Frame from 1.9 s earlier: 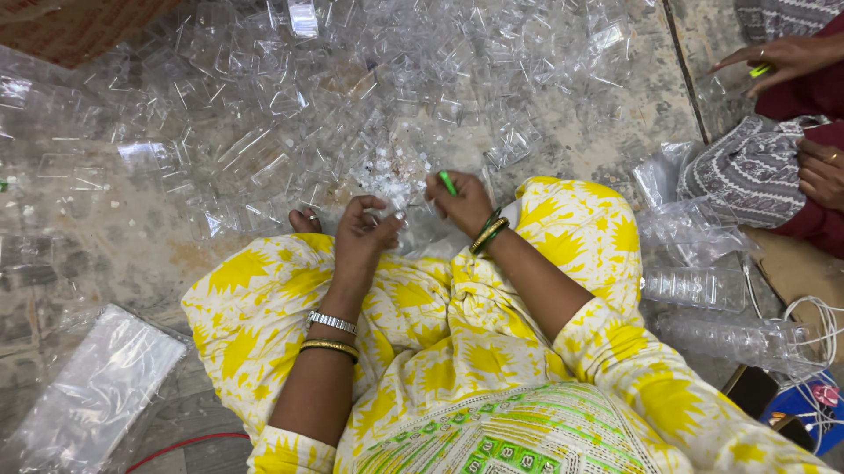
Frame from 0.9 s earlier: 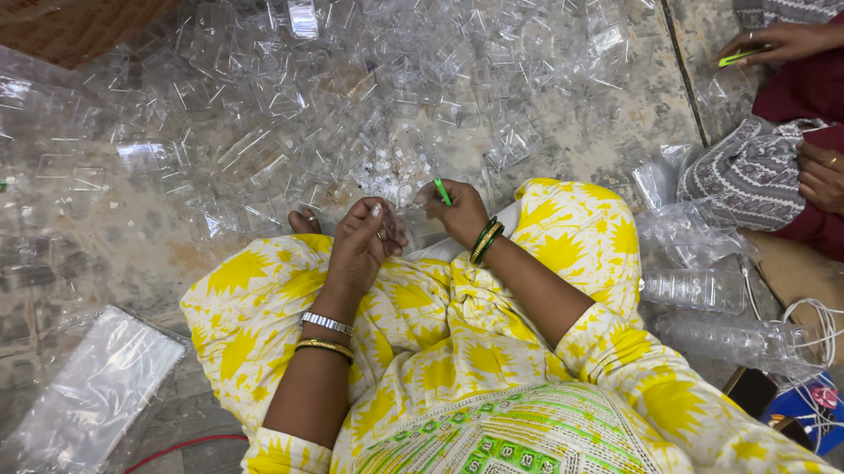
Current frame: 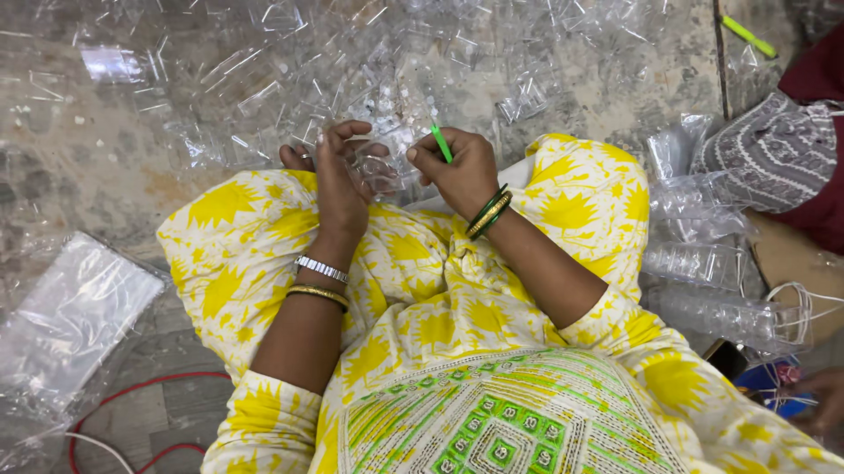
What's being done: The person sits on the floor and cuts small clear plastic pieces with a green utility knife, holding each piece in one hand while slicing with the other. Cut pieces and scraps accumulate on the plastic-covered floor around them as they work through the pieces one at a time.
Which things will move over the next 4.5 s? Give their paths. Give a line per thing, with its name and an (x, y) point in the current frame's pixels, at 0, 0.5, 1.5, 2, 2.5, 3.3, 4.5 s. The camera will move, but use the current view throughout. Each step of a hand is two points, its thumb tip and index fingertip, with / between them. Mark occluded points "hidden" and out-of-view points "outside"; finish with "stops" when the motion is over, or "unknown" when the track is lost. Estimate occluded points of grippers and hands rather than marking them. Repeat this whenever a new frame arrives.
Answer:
green utility knife: (442, 145) (414, 146) (442, 152) (472, 143) (450, 157) (430, 163) (436, 136)
small clear plastic box: (378, 163) (372, 174) (365, 153) (394, 147) (376, 157) (401, 168) (530, 92)
left hand: (330, 133)/(366, 132) (347, 141)/(371, 165) (315, 143)/(334, 155) (357, 144)/(360, 146) (345, 136)/(379, 134) (373, 140)/(417, 169) (312, 140)/(301, 136)
right hand: (412, 151)/(416, 154) (419, 146)/(430, 155) (414, 152)/(414, 165) (432, 149)/(429, 129) (415, 170)/(414, 157) (402, 190)/(408, 138) (433, 144)/(439, 127)

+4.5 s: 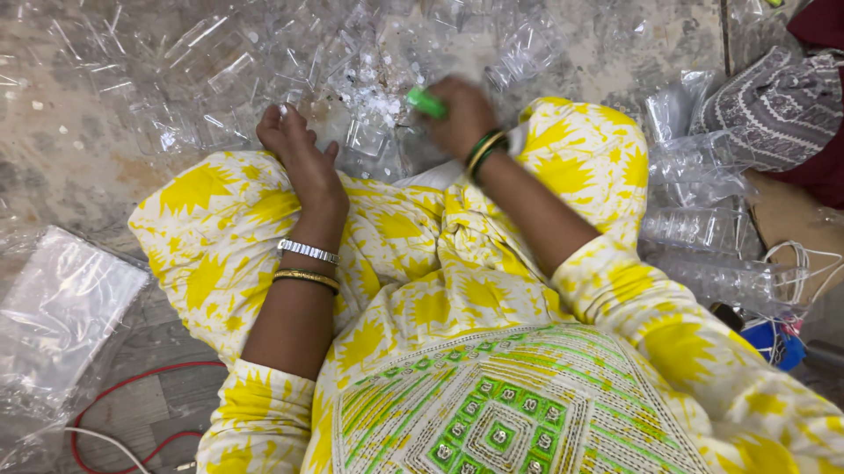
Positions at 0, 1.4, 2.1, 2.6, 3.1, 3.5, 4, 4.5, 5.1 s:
green utility knife: (425, 101) (439, 108) (443, 80) (395, 4) outside (326, 27) (406, 33) (408, 88) (393, 135)
small clear plastic box: (306, 121) (361, 127) (395, 95) hidden hidden hidden hidden hidden hidden
small clear plastic box: hidden hidden hidden hidden hidden (331, 62) (356, 74) (346, 129) (336, 140)
left hand: (292, 112)/(281, 108) (311, 98)/(343, 127) (312, 100)/(350, 116) (315, 102)/(341, 108) (316, 101)/(305, 106) (328, 102)/(292, 104) (325, 95)/(319, 88) (317, 110)/(340, 115) (310, 119)/(327, 124)
right hand: (423, 111)/(428, 92) (401, 123)/(405, 110) (417, 82)/(404, 61) unknown

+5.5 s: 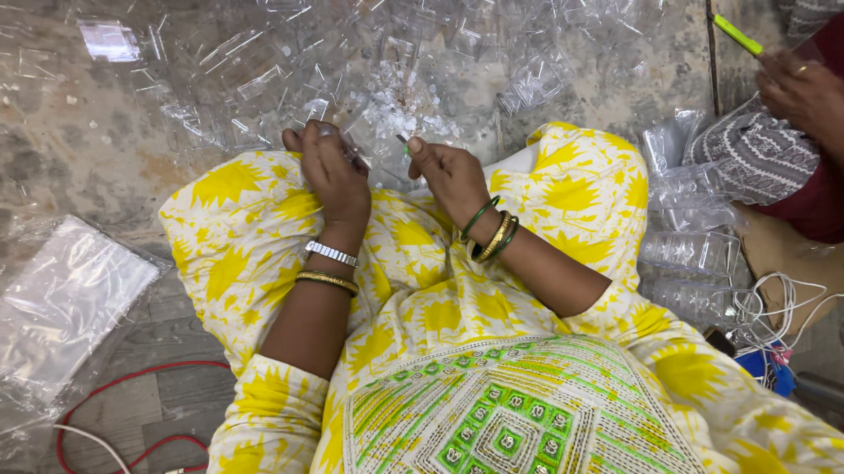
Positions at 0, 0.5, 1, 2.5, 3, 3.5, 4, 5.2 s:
green utility knife: (409, 147) (454, 137) (449, 119) (458, 124) (458, 125) (479, 126) (470, 140) (489, 131)
small clear plastic box: (350, 141) (391, 139) (384, 143) (399, 121) (414, 135) (397, 134) (405, 133) (418, 135)
left hand: (323, 133)/(330, 128) (356, 128)/(360, 128) (356, 116)/(363, 130) (363, 127)/(369, 127) (400, 144)/(398, 141) (349, 126)/(344, 128) (394, 138)/(392, 145) (387, 133)/(391, 141)
right hand: (411, 142)/(414, 176) (423, 129)/(425, 143) (418, 129)/(424, 135) (432, 136)/(439, 117) (431, 137)/(432, 128) (450, 120)/(445, 123) (453, 121)/(438, 122) (463, 127)/(449, 118)

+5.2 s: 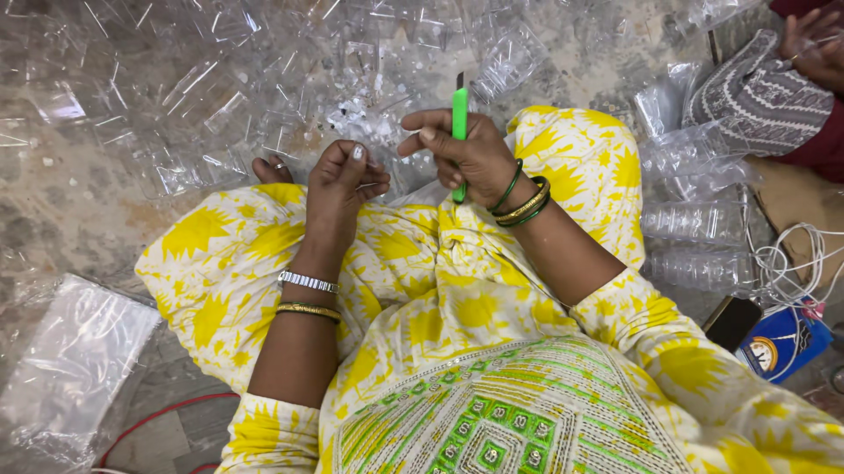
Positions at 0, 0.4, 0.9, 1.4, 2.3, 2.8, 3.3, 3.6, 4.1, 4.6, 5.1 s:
green utility knife: (459, 132) (526, 59) (519, 53) (281, 111) (410, 95) (387, 146) (377, 138) (361, 164) (411, 133) (383, 141) (396, 147)
small clear plastic box: (386, 147) (504, 66) stops
small clear plastic box: hidden hidden hidden (278, 131) (337, 157) (343, 167) (330, 163) (321, 165) (367, 161) (343, 161) (340, 155)
left hand: (356, 149)/(362, 155) (336, 148)/(333, 146) (297, 151)/(282, 146) (270, 152)/(269, 141) (312, 141)/(339, 149) (318, 147)/(342, 156) (296, 145)/(322, 151) (284, 148)/(298, 147) (335, 142)/(350, 133) (310, 142)/(329, 137) (308, 139)/(325, 135)
right hand: (431, 133)/(416, 125) (530, 65)/(527, 39) (515, 63)/(521, 40) (297, 105)/(264, 89) (407, 102)/(393, 102) (395, 144)/(401, 145) (382, 138)/(398, 153) (374, 155)/(382, 177) (386, 139)/(388, 129) (388, 143)/(401, 155) (367, 165)/(370, 152)

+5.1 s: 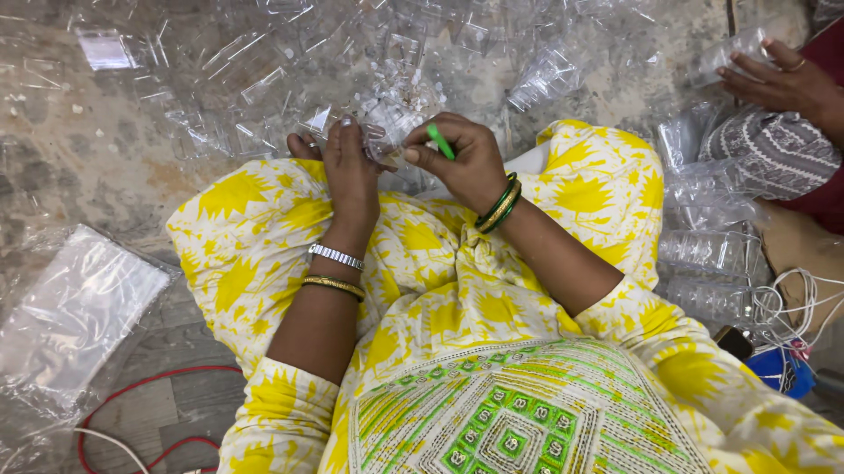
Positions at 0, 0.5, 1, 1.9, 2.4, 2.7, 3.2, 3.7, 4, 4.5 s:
green utility knife: (439, 141) (434, 139) (436, 150) (453, 128) (475, 122) (471, 111) (439, 135) (446, 119) (463, 133) (503, 95)
small clear plastic box: (378, 142) (391, 128) (388, 137) (391, 123) (405, 152) (404, 148) (399, 143) (399, 128) (405, 129) (461, 116)
left hand: (347, 123)/(362, 122) (346, 121)/(365, 130) (344, 120)/(366, 133) (354, 124)/(371, 133) (364, 120)/(387, 126) (374, 117)/(390, 126) (394, 123)/(380, 147) (406, 134)/(385, 149) (418, 149)/(388, 155) (407, 147)/(386, 149)
right hand: (408, 155)/(413, 143) (419, 149)/(432, 139) (430, 156)/(424, 142) (426, 139)/(447, 144) (447, 119)/(434, 117) (430, 118)/(427, 108) (429, 142)/(434, 136) (429, 136)/(433, 139) (436, 136)/(438, 144) (466, 101)/(470, 108)

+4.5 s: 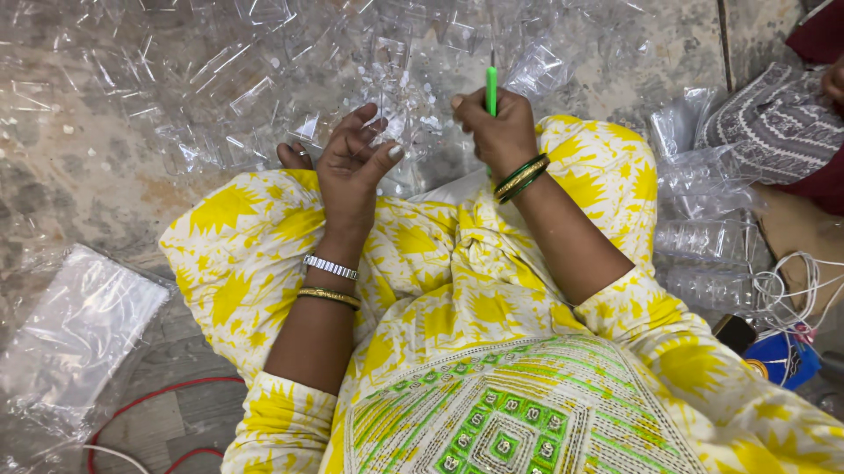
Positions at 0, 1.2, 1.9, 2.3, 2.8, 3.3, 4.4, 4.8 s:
green utility knife: (492, 95) (575, 64) (514, 83) (499, 93) (484, 138) (443, 151) (481, 131) (478, 144)
small clear plastic box: (452, 116) (540, 68) (548, 63) stops
small clear plastic box: hidden hidden hidden (333, 127) (432, 174) (399, 180) (412, 139) (411, 149)
left hand: (397, 152)/(377, 156) (293, 143)/(300, 128) (332, 135)/(312, 87) (338, 134)/(332, 107) (425, 192)/(419, 158) (359, 139)/(418, 163) (357, 134)/(400, 150) (380, 153)/(395, 149)
right hand: (454, 102)/(460, 109) (552, 74)/(559, 49) (481, 86)/(483, 93) (473, 101)/(474, 107) (455, 148)/(445, 147) (456, 148)/(443, 161) (454, 123)/(443, 128) (445, 146)/(438, 142)

